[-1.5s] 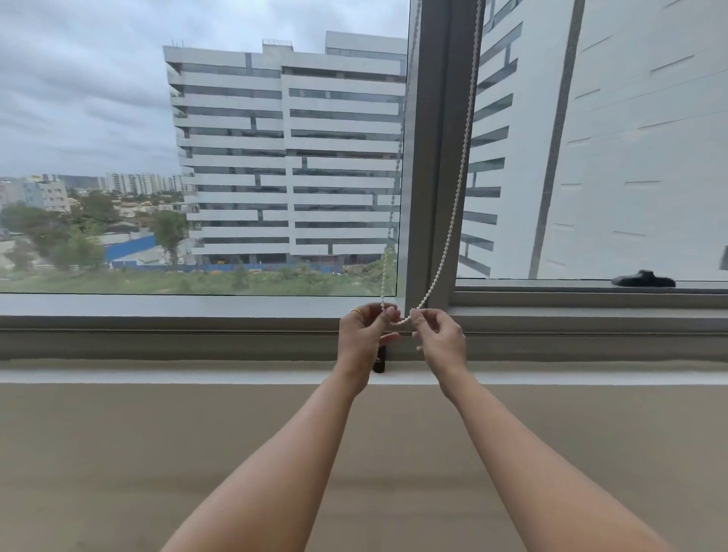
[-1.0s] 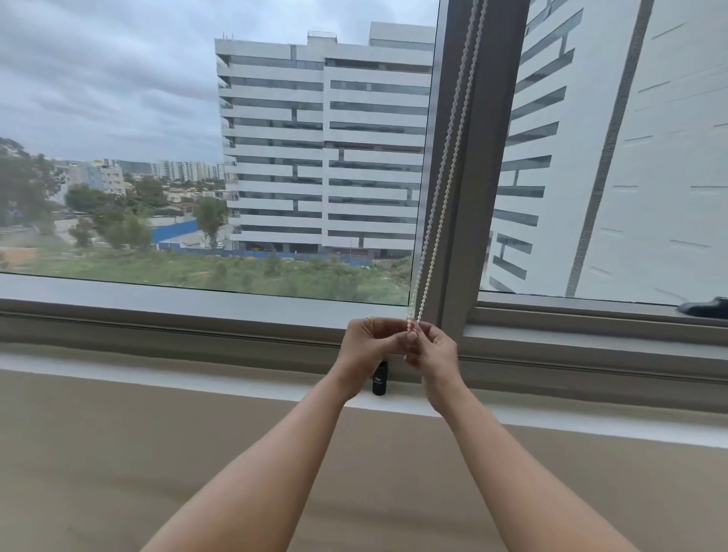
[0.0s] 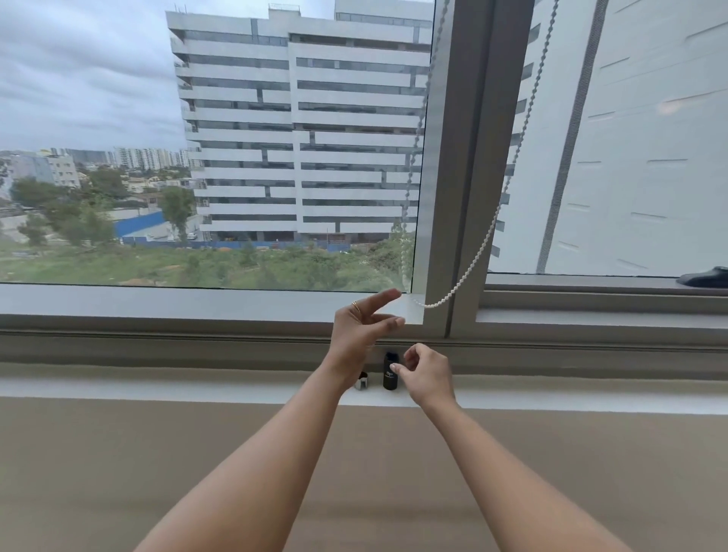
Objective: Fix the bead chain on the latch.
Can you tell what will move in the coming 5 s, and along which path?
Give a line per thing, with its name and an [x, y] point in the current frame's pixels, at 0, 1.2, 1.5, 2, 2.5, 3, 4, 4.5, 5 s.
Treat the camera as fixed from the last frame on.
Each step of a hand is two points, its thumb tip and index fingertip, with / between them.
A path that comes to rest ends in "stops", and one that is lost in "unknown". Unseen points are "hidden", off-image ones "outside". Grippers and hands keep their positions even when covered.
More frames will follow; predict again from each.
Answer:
white bead chain: [503, 199] [503, 199] [503, 199] [503, 199] [503, 199] [543, 173] [533, 174] [528, 176] [515, 180]
black latch body: [390, 372] [418, 357] [456, 360] [455, 347] [458, 348] [456, 352] [449, 336] [452, 347] [448, 350]
left hand: [405, 324]/[400, 296] [409, 374]/[417, 350] [457, 371]/[466, 357] [465, 359]/[460, 342] [466, 361]/[463, 341] [464, 354]/[470, 345] [460, 347]/[459, 323] [461, 354]/[461, 311] [458, 358]/[459, 318]
right hand: [393, 362]/[405, 361] [414, 353]/[419, 348] [452, 354]/[457, 347] [494, 308]/[497, 323] [488, 308]/[484, 303] [445, 322]/[447, 317] [460, 329]/[457, 316] [455, 335]/[454, 322] [453, 338]/[455, 332]

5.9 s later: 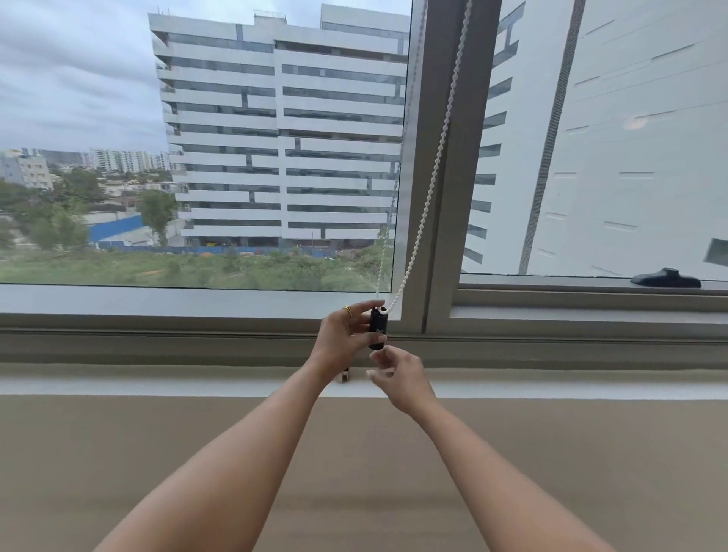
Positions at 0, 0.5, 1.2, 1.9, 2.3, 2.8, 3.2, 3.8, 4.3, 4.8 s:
white bead chain: [428, 199] [397, 201] [390, 196] [424, 198] [469, 197] [478, 192] [481, 191] [491, 189] [489, 186] [485, 186]
black latch body: [378, 327] [358, 322] [345, 319] [377, 324] [404, 326] [417, 326] stops
small silver latch cap: [344, 376] [342, 372] [339, 374] [404, 320] [415, 293] [430, 299] [443, 299] [438, 306] [441, 291] [421, 302]
left hand: [383, 341]/[385, 302] [364, 335]/[363, 297] [351, 331]/[352, 297] [383, 336]/[383, 301] [411, 339]/[411, 302] [421, 344]/[420, 304] [427, 343]/[426, 301] [426, 343]/[426, 300] [423, 339]/[424, 301] [419, 340]/[418, 303]
right hand: [369, 370]/[371, 360] [343, 377]/[340, 361] [353, 370]/[344, 374] [405, 321]/[402, 314] [418, 298]/[415, 283] [431, 305]/[426, 289] [442, 299]/[430, 289] [426, 321]/[427, 315] [447, 293]/[429, 277] [431, 301]/[420, 292]

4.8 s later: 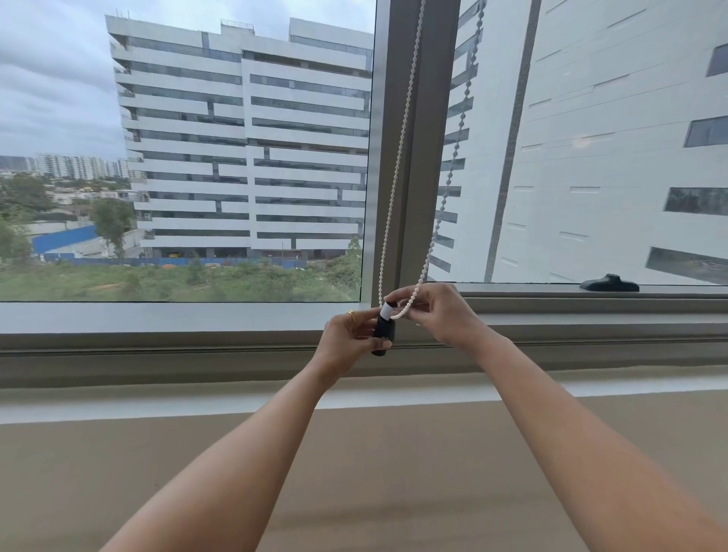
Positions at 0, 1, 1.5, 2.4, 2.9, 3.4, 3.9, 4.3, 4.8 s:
white bead chain: [444, 199] [450, 197] [438, 196] [443, 194] [455, 194] [466, 193] [449, 191] [439, 192] [413, 191]
small silver latch cap: [387, 311] [385, 309] [383, 309] [383, 300] [382, 299] [382, 296] [378, 296] [377, 302] [376, 306]
left hand: [387, 348]/[386, 311] [384, 345]/[384, 312] [385, 347]/[391, 321] [381, 334]/[390, 314] [379, 332]/[386, 308] [376, 332]/[382, 307] [377, 330]/[383, 304] [378, 336]/[383, 313] [380, 340]/[386, 316]
right hand: [397, 309]/[386, 301] [390, 310]/[385, 301] [383, 310]/[381, 302] [386, 297]/[381, 293] [384, 299]/[381, 295] [381, 295]/[383, 292] [382, 297]/[382, 292] [378, 305]/[378, 300] [381, 307]/[381, 304]

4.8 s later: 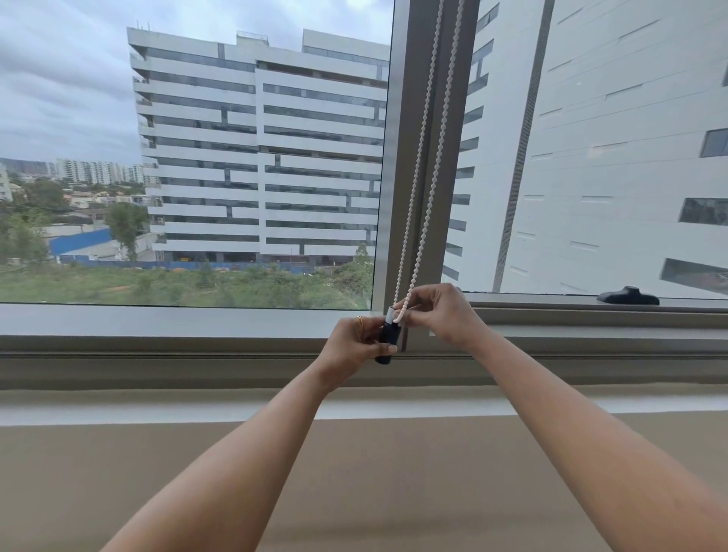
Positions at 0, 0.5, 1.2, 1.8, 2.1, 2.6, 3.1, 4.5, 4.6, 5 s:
white bead chain: [430, 199] [448, 198] [428, 196] [464, 196] [451, 197] [422, 200] [451, 197] [455, 196] [427, 197] [423, 199]
black latch body: [388, 341] [388, 338] [391, 341] [396, 341] [397, 352] [400, 344] [401, 343] [394, 358] [393, 364] [391, 365]
small silver latch cap: [390, 315] [394, 314] [395, 315] [395, 314] [397, 326] [398, 318] [400, 317] [395, 329] [394, 336] [393, 339]
left hand: [393, 351]/[399, 325] [395, 346]/[404, 325] [397, 341]/[408, 323] [405, 344]/[404, 316] [407, 357]/[394, 324] [410, 343]/[391, 315] [411, 343]/[395, 320] [393, 329]/[412, 345] [392, 336]/[410, 348] [388, 339]/[404, 346]
right hand: [395, 316]/[395, 314] [396, 315]/[396, 306] [399, 315]/[388, 307] [401, 311]/[389, 305] [406, 353]/[389, 325] [393, 375]/[391, 310] [395, 361]/[397, 311] [384, 376]/[393, 324] [385, 382]/[393, 330] [380, 386]/[388, 328]

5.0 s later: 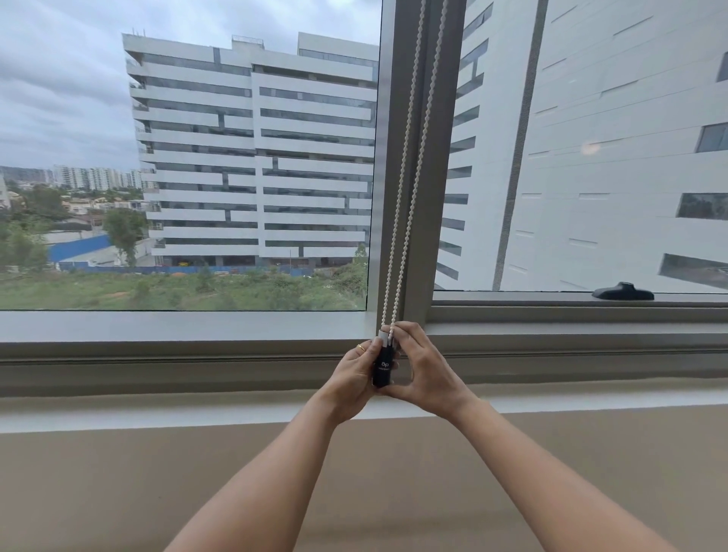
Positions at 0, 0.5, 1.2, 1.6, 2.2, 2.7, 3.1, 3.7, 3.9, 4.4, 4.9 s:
white bead chain: [413, 199] [407, 200] [403, 198] [415, 196] [396, 196] [401, 196] [399, 195] [393, 192] [398, 193] stops
black latch body: [383, 365] [376, 360] [373, 359] [373, 351] [370, 354] [370, 355] [376, 352] [373, 357] stops
small silver latch cap: [386, 339] [380, 334] [379, 335] [376, 323] [375, 329] [375, 332] [377, 330] [374, 334] stops
left hand: [381, 339]/[396, 346] [375, 333]/[392, 341] [380, 346]/[391, 346] [380, 341]/[385, 337] [376, 336]/[377, 334] [379, 347]/[375, 340] [387, 346]/[377, 340] [388, 352]/[373, 341] [391, 352]/[380, 341] stops
right hand: [373, 387]/[380, 329] [369, 381]/[375, 324] [365, 375]/[375, 329] [363, 370]/[378, 326] [377, 328]/[372, 321] [378, 331]/[367, 322] [379, 330]/[376, 318] [379, 335]/[372, 322] [383, 340]/[378, 327] [383, 346]/[380, 327] [382, 347]/[386, 328]

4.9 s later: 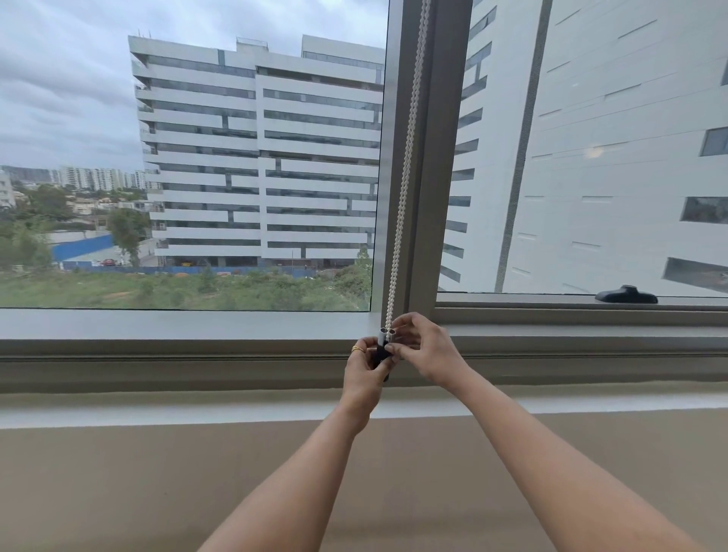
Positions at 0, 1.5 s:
white bead chain: [403, 199] [455, 216]
black latch body: [381, 359] [433, 368]
small silver latch cap: [383, 337] [432, 352]
left hand: [396, 355]/[388, 345] [374, 373]/[373, 365]
right hand: [387, 347]/[391, 329] [405, 354]/[444, 316]

